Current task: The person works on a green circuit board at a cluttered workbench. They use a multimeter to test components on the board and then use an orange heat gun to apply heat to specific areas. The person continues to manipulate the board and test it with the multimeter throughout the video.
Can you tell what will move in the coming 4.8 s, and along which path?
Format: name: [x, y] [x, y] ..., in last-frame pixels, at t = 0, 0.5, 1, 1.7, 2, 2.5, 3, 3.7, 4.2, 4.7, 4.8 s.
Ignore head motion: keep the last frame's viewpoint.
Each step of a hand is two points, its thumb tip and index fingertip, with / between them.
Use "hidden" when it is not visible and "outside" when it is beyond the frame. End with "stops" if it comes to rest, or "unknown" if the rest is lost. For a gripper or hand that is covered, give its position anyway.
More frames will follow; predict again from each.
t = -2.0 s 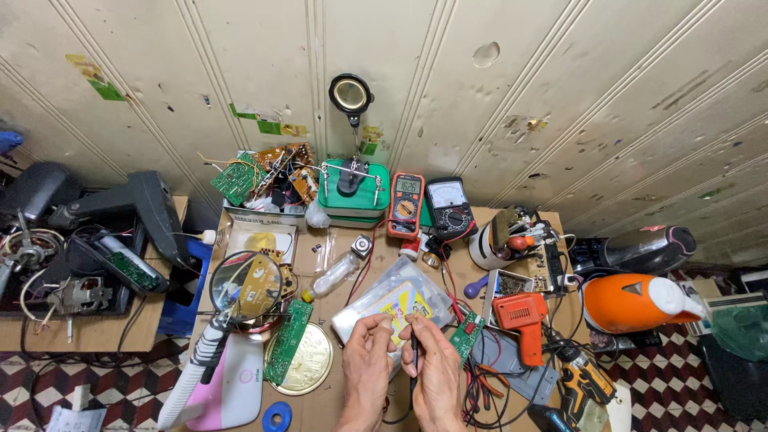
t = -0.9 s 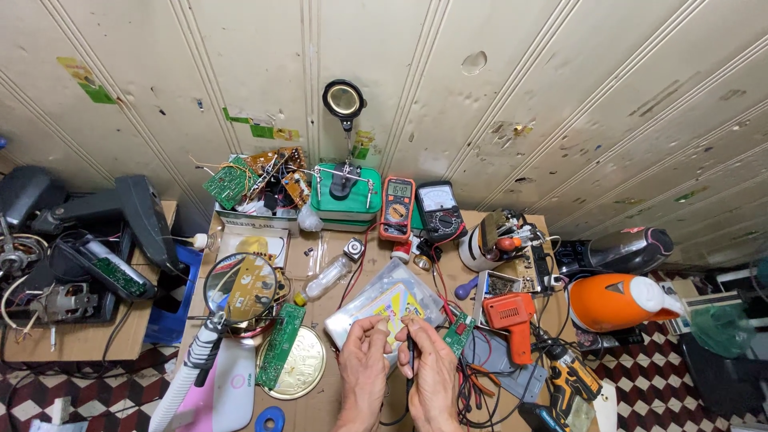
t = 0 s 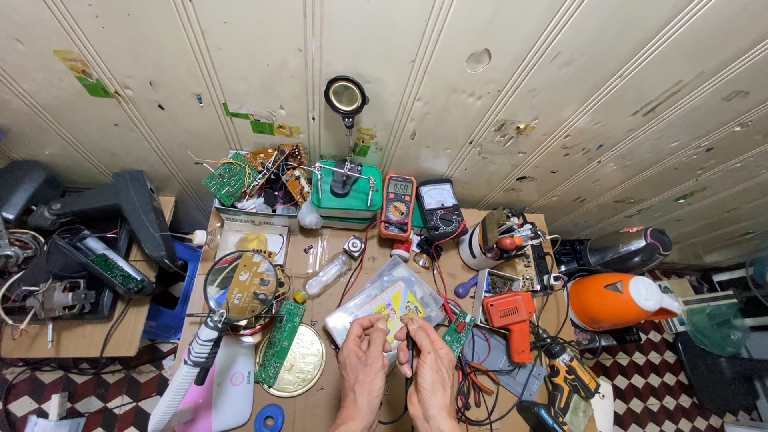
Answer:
red multimeter probe: hidden hidden [370, 363] [350, 399] [350, 399] [355, 386] [410, 389] [401, 327] stops
black multimeter probe: [409, 349] [417, 355] hidden hidden hidden hidden hidden [443, 325] stops
tiny electronic component: [394, 316] [395, 327] hidden hidden hidden hidden [407, 358] [406, 394] [406, 423] [391, 416] [389, 412]
left hand: [382, 325]/[384, 322] [385, 333]/[387, 331] [366, 331]/[372, 329] [344, 364]/[346, 363] [344, 362]/[346, 361] [344, 352]/[353, 351] [401, 367]/[407, 365] [409, 344]/[393, 328] [394, 419]/[399, 418] [375, 417]/[377, 414] [369, 409]/[370, 405]
right hand: [413, 325]/[402, 318] [426, 330]/[416, 324] [429, 300]/[439, 289] [396, 224]/[407, 227] [396, 223]/[406, 229] [411, 233]/[414, 229] [423, 359]/[413, 350] [445, 392]/[449, 365] [408, 419]/[393, 388] [400, 420]/[387, 397] [399, 414]/[387, 391]

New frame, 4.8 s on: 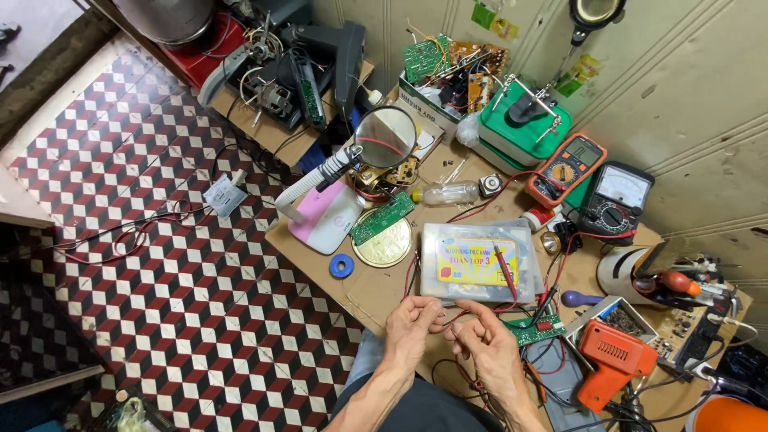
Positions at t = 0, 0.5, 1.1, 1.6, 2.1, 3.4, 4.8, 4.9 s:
green circuit board with red capacitor: [534, 329] [534, 329] [534, 329] [534, 329] [534, 329] [532, 343] [567, 302] [572, 308]
tan circuit board with green underside: [383, 218] [383, 218] [388, 211] [389, 215] [450, 253] [380, 222] [402, 219] [402, 219]
tiny electronic component: [449, 320] [438, 293] [475, 320] [484, 318] [499, 308] hidden hidden hidden
left hand: [435, 304]/[437, 304] [434, 288]/[435, 290] [380, 235]/[369, 215] [373, 237]/[368, 213] [446, 273]/[462, 260] [365, 231]/[366, 219] [518, 306]/[523, 283] [516, 304]/[528, 290]
right hand: [457, 327]/[458, 305] [444, 300]/[438, 303] [479, 325]/[475, 324] [489, 326]/[483, 323] [508, 313]/[499, 307] [532, 360]/[524, 359] [629, 325]/[616, 313] [636, 324]/[623, 312]

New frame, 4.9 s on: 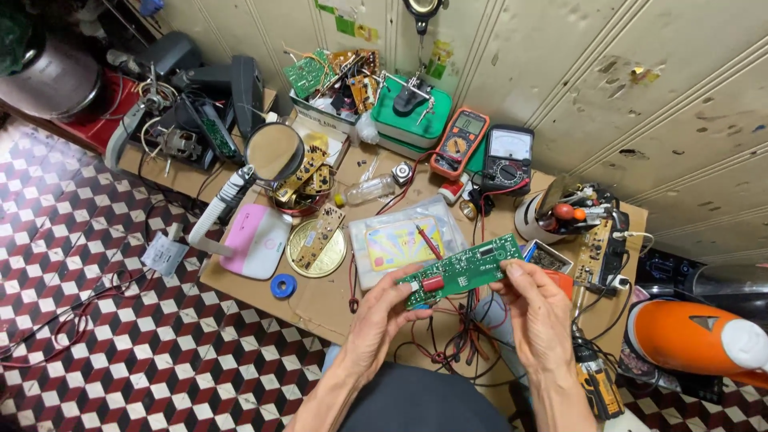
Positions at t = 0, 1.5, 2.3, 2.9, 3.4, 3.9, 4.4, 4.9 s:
green circuit board with red capacitor: [462, 272] [412, 286] [400, 278] [396, 274] [397, 275] [402, 290] stops
tiny electronic component: hidden [468, 276] [408, 256] [406, 257] [403, 257] [410, 261] [404, 262] [417, 269]
left hand: [405, 283]/[422, 268] [377, 257]/[382, 243] [381, 266]/[388, 248] [381, 268]/[385, 247] [386, 273]/[388, 249] [384, 270]/[399, 266] [380, 266]/[399, 264] [377, 267]/[397, 268]
right hand: [517, 271]/[507, 263] [478, 287]/[472, 276] [414, 261]/[413, 257] [412, 263]/[409, 259] [409, 261]/[408, 257] [414, 265]/[413, 251] [409, 269]/[408, 260] [423, 274]/[420, 268]

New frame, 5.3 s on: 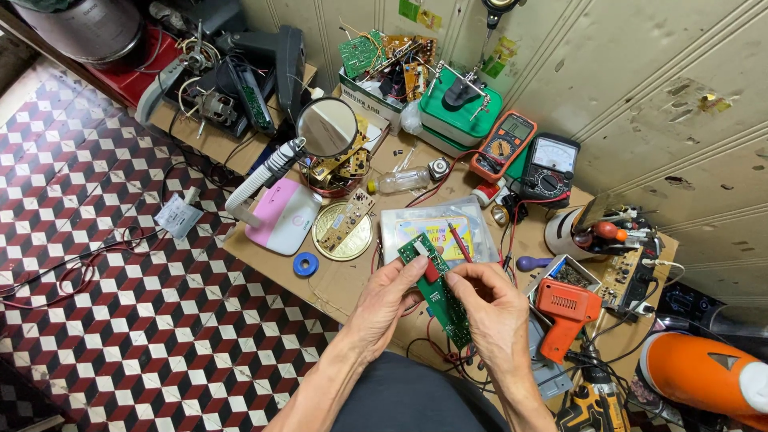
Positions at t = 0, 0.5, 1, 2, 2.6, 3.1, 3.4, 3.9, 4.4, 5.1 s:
green circuit board with red capacitor: [437, 290] [436, 296] [435, 307] [413, 323] [391, 294] [407, 250] [419, 250] [415, 251] [412, 255] [407, 256]
tiny electronic component: [445, 275] [443, 279] [441, 291] [464, 273] hidden hidden hidden [488, 268] [452, 264] [449, 264]
left hand: [417, 259]/[436, 265] [425, 263]/[441, 269] [434, 277]/[441, 271] [437, 280]/[444, 268] [425, 255]/[431, 235] [414, 274]/[418, 264] [432, 265]/[441, 261] [437, 264]/[436, 257] [436, 270]/[437, 263] [423, 267]/[431, 263]
right hand: [451, 279]/[451, 274] [446, 286]/[446, 282] [448, 301]/[445, 291] [470, 280]/[466, 274] [439, 277]/[439, 271] [458, 262]/[457, 256] [472, 262]/[472, 259] [490, 274]/[494, 271] [456, 272]/[459, 264] [450, 271]/[457, 269]

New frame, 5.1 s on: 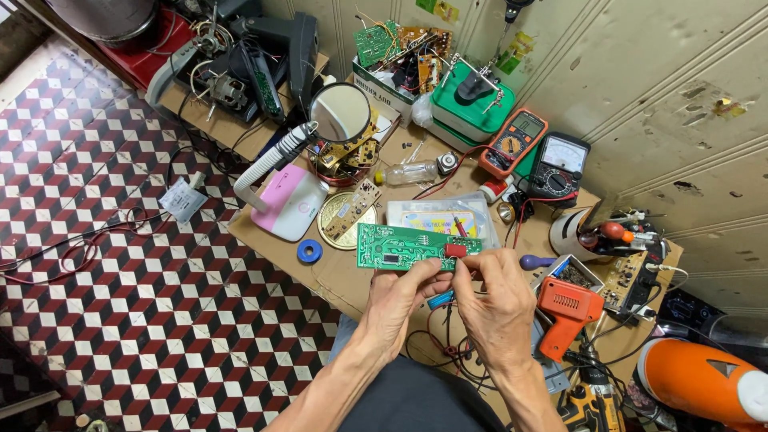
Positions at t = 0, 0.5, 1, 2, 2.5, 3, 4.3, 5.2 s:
green circuit board with red capacitor: [418, 248] [418, 254] [418, 251] [411, 256] [414, 256] [413, 258] [411, 271] [400, 266]
tiny electronic component: [460, 259] [460, 260] [454, 258] [449, 262] [452, 262] [449, 262] [443, 262] [438, 257]
left hand: [434, 261]/[441, 257] [438, 267]/[444, 261] [433, 264]/[439, 263] [430, 266]/[437, 267] [430, 261]/[438, 260] [425, 263]/[434, 267] [430, 265]/[434, 258] [411, 261]/[425, 257]
right hand: [460, 265]/[468, 264] [461, 266]/[470, 268] [461, 274]/[459, 260] [455, 271]/[456, 260] [458, 268]/[461, 265] [452, 271]/[455, 263] [443, 273]/[449, 260] [439, 267]/[441, 251]

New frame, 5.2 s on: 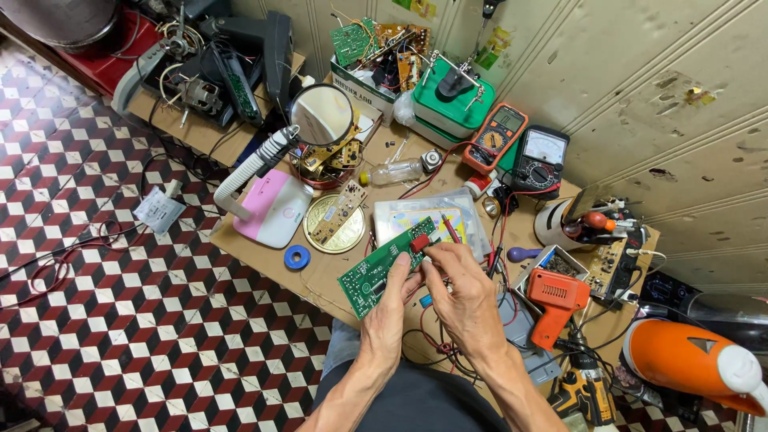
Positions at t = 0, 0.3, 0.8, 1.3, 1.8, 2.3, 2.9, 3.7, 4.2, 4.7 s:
green circuit board with red capacitor: [389, 266] [388, 272] [407, 277] [402, 277] [388, 269] [390, 273] [398, 273] [385, 272] [380, 272] [389, 269]
left hand: [400, 261]/[413, 256] [403, 268]/[411, 259] [418, 273]/[413, 259] [411, 276]/[409, 260] [392, 266]/[411, 257] [401, 269]/[416, 259] [409, 270]/[410, 253] [387, 269]/[409, 259] [400, 271]/[404, 258] [410, 273]/[409, 261]
right hand: [428, 266]/[429, 249] [426, 270]/[427, 259] [426, 268]/[429, 259] [421, 266]/[424, 259] [428, 268]/[431, 258] [426, 267]/[427, 255] [427, 266]/[427, 256] [423, 267]/[428, 260] [422, 276]/[428, 266] [428, 278]/[437, 268]

